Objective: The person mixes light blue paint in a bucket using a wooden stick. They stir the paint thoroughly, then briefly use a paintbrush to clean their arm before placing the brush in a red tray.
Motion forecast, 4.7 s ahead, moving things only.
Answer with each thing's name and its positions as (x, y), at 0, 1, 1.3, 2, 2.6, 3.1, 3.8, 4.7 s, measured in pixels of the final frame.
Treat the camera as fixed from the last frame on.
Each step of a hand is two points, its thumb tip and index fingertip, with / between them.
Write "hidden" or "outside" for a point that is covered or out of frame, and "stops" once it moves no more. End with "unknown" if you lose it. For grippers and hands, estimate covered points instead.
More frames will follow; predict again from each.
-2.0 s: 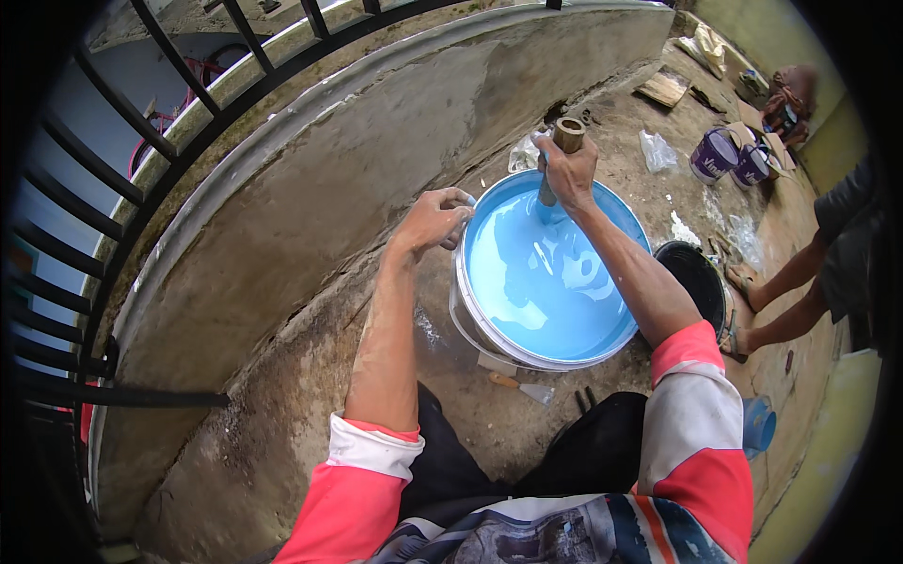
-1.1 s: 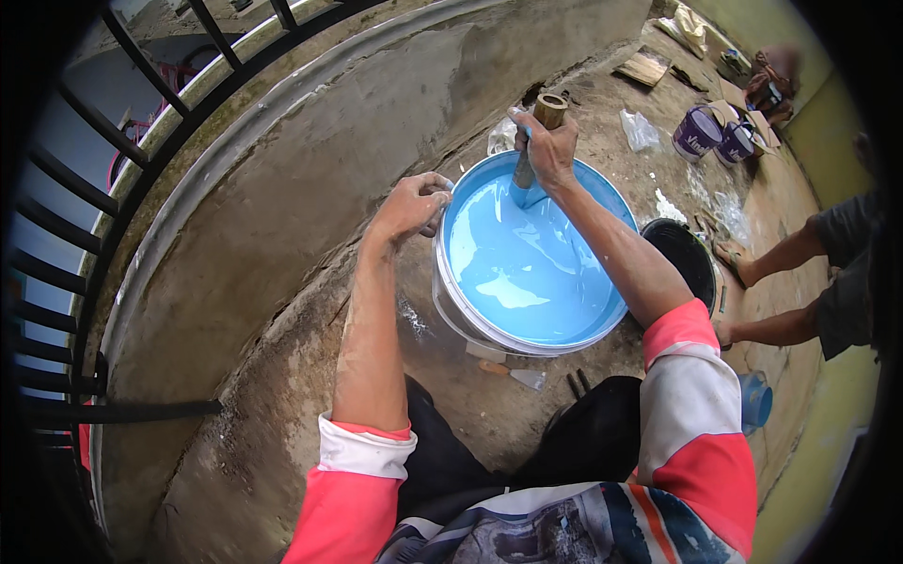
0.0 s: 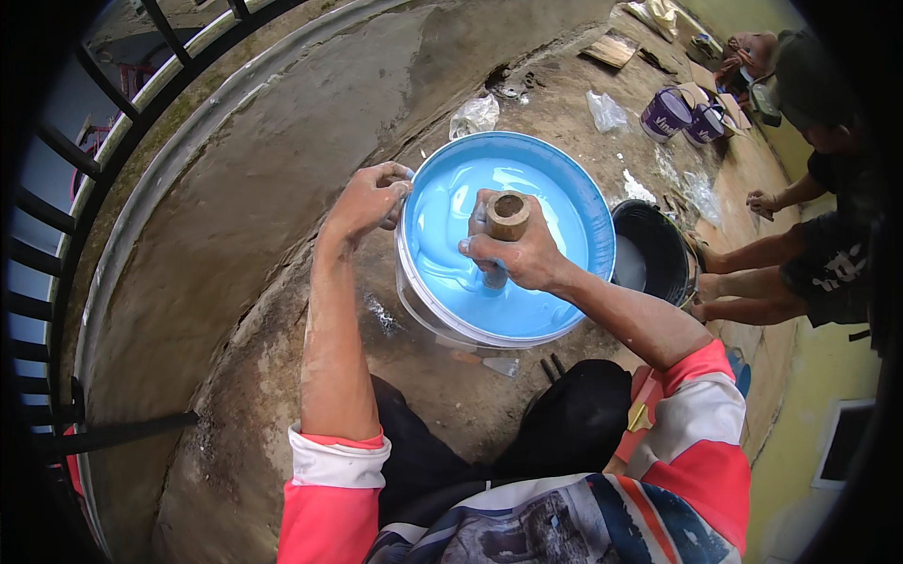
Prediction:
wooden bamboo stirring stick: (501, 247) (584, 194) (483, 141) (529, 126) (575, 184) (493, 245) (476, 163) (465, 269)
right hand: (464, 239)/(485, 233) (568, 157)/(576, 167) (456, 116)/(467, 120) (507, 90)/(518, 100) (550, 154)/(561, 162) (454, 243)/(471, 238) (447, 150)/(462, 148) (435, 284)/(446, 271)

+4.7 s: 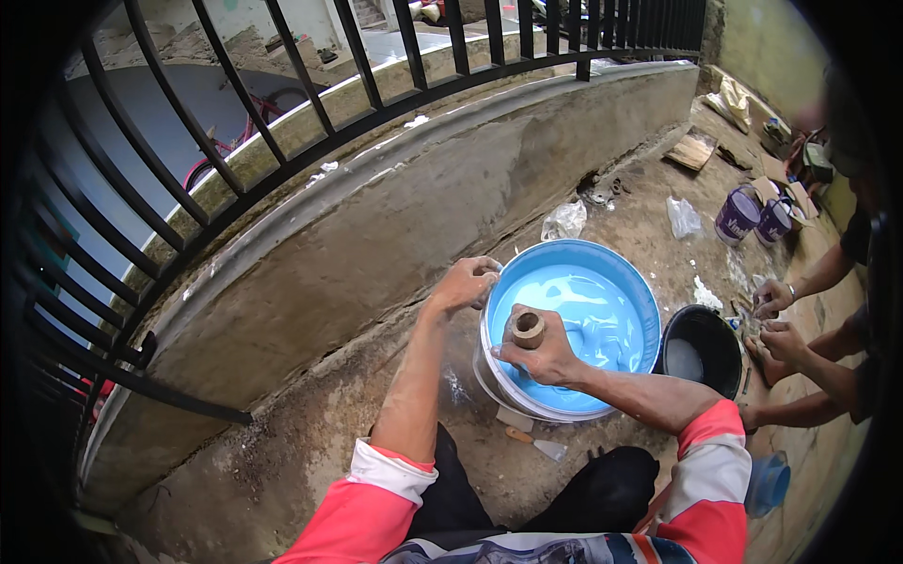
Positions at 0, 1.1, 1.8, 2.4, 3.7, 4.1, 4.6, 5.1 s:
wooden bamboo stirring stick: (525, 343) (529, 346) (621, 319) (533, 250) (577, 317) (555, 253) (539, 298) (592, 283)
right hand: (499, 350)/(510, 342) (499, 355)/(512, 346) (605, 306)/(616, 304) (507, 231)/(515, 226) (556, 298)/(568, 296) (526, 239)/(534, 237) (514, 281)/(522, 281) (567, 267)/(579, 269)

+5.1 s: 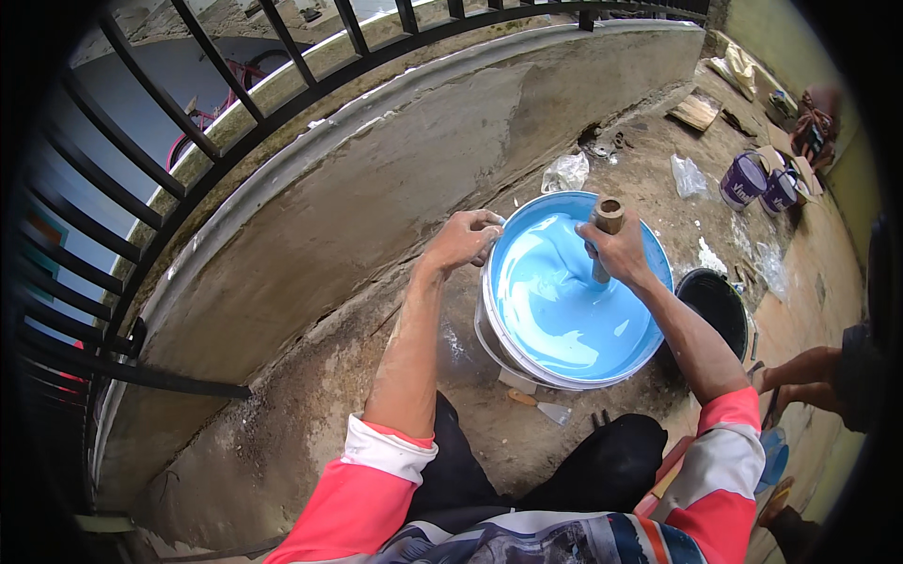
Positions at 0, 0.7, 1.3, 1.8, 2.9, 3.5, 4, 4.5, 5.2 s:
wooden bamboo stirring stick: (604, 247) (589, 221) (564, 224) (566, 207) (586, 193) (627, 278) (536, 208) (618, 270) (559, 319)
right hand: (576, 228)/(589, 231) (562, 202)/(573, 203) (540, 198)/(549, 202) (546, 168)/(558, 175) (569, 154)/(580, 164) (603, 252)/(614, 263) (509, 173)/(520, 176) (596, 242)/(610, 250) (522, 322)/(543, 319)

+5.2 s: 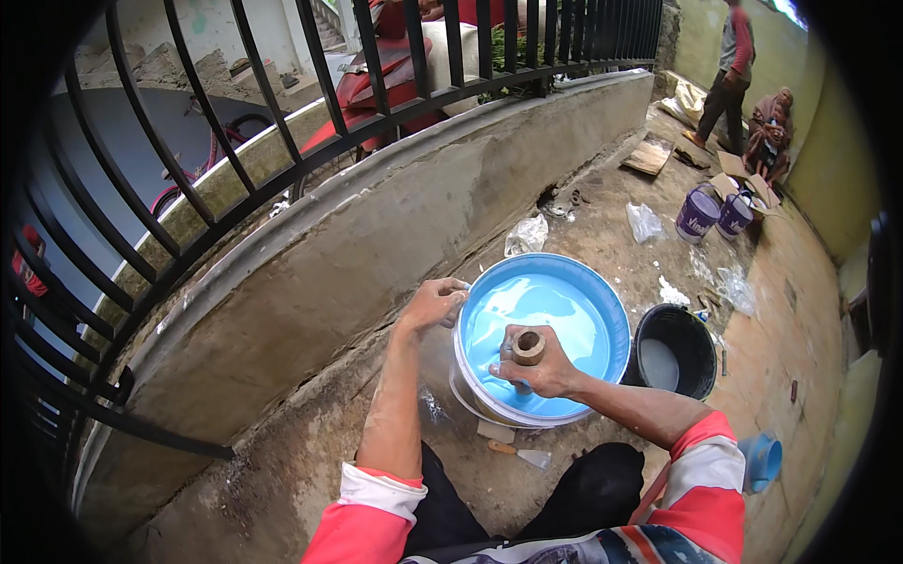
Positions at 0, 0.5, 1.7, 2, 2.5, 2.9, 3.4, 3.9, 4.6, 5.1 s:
wooden bamboo stirring stick: (525, 364) (551, 265) (502, 318) (570, 333) (532, 293) (561, 283) (606, 327) (617, 313) (660, 250) (668, 236)
right hand: (493, 370)/(511, 365) (533, 235)/(542, 240) (475, 302)/(487, 302) (550, 313)/(563, 317) (517, 259)/(527, 266) (542, 258)/(551, 261) (619, 277)/(622, 285) (742, 228)/(740, 247) (800, 159)/(798, 173) (816, 143)/(810, 155)

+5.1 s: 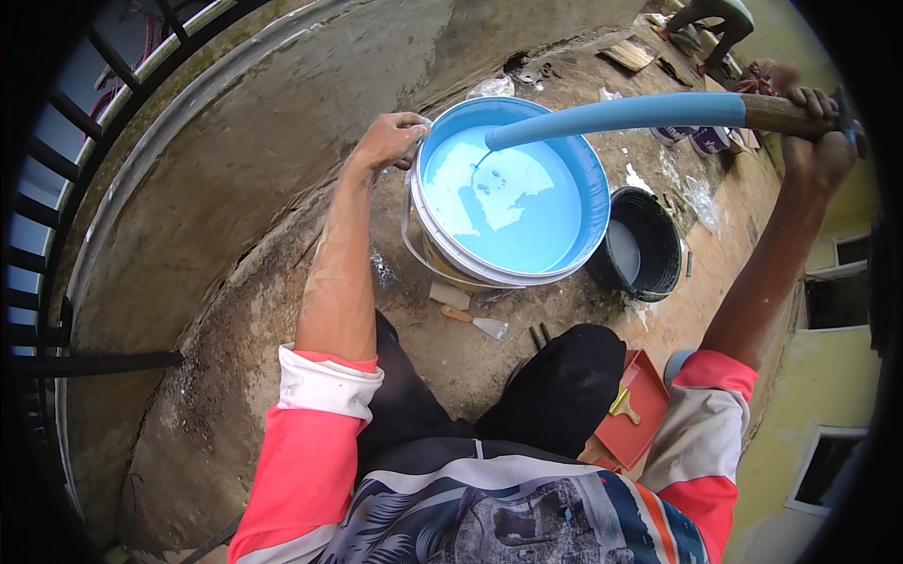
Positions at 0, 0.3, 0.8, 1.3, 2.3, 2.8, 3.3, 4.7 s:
wooden bamboo stirring stick: (663, 110) (666, 110) (670, 110) (668, 117) (666, 123) (666, 123) (667, 124) (655, 138)

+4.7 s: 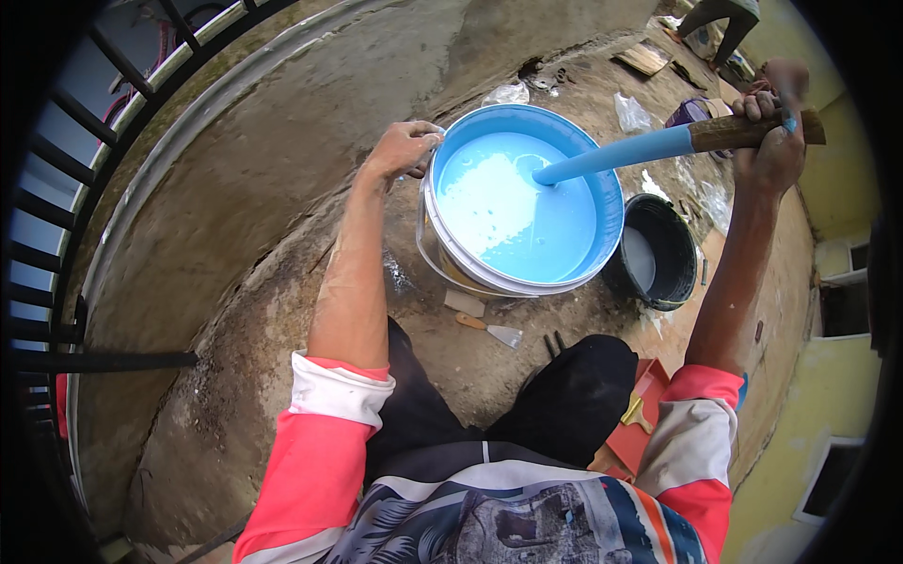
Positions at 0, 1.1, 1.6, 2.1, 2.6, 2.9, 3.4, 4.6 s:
wooden bamboo stirring stick: (663, 144) (660, 154) (677, 136) (678, 135) (680, 141) (664, 135) (560, 137) (562, 166)
right hand: (772, 81)/(774, 93) (825, 154)/(820, 177) (847, 153)/(843, 174) (849, 152)/(846, 170) (843, 144)/(839, 163) (776, 85)/(774, 89) (570, 26)/(581, 49) (574, 74)/(584, 92)

